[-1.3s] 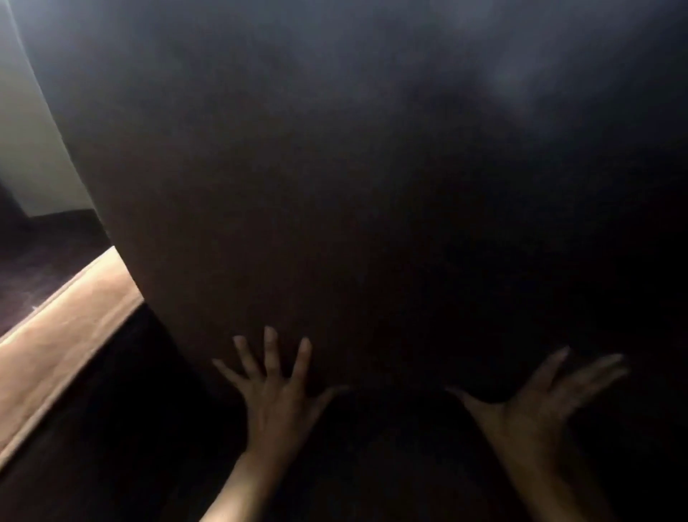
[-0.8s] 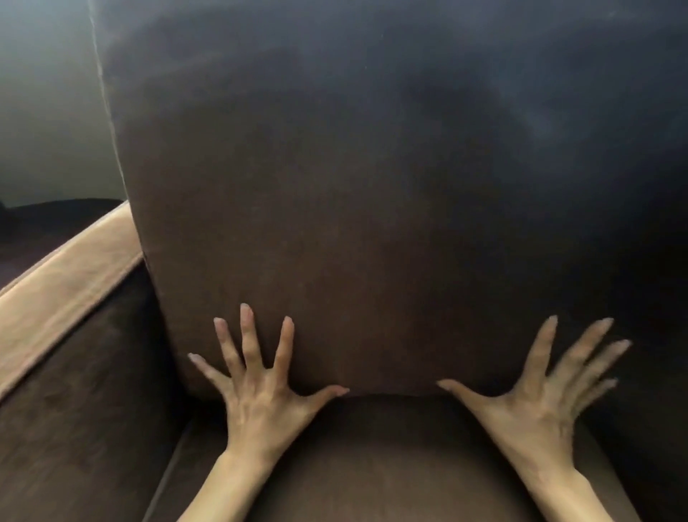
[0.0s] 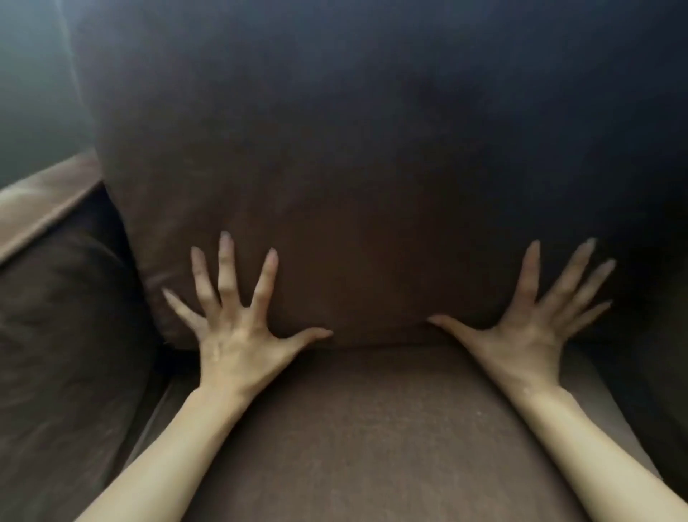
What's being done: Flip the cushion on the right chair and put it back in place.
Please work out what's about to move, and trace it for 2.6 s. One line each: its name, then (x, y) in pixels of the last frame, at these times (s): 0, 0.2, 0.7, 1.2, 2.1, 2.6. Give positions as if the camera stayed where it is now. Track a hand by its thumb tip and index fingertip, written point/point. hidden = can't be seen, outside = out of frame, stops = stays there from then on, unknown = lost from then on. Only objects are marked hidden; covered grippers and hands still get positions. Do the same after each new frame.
large brown back cushion: (382, 124) (378, 131) (361, 110) (354, 115) (383, 90) (406, 50)
left hand: (324, 331)/(267, 243) (294, 333)/(224, 246) (296, 316)/(234, 246) (335, 294)/(301, 222) (320, 345)/(288, 287) outside/(299, 474)
right hand: (429, 315)/(536, 236) (446, 325)/(571, 243) (432, 306)/(554, 238) (414, 287)/(446, 214) (455, 323)/(539, 265) (451, 489)/(463, 414)

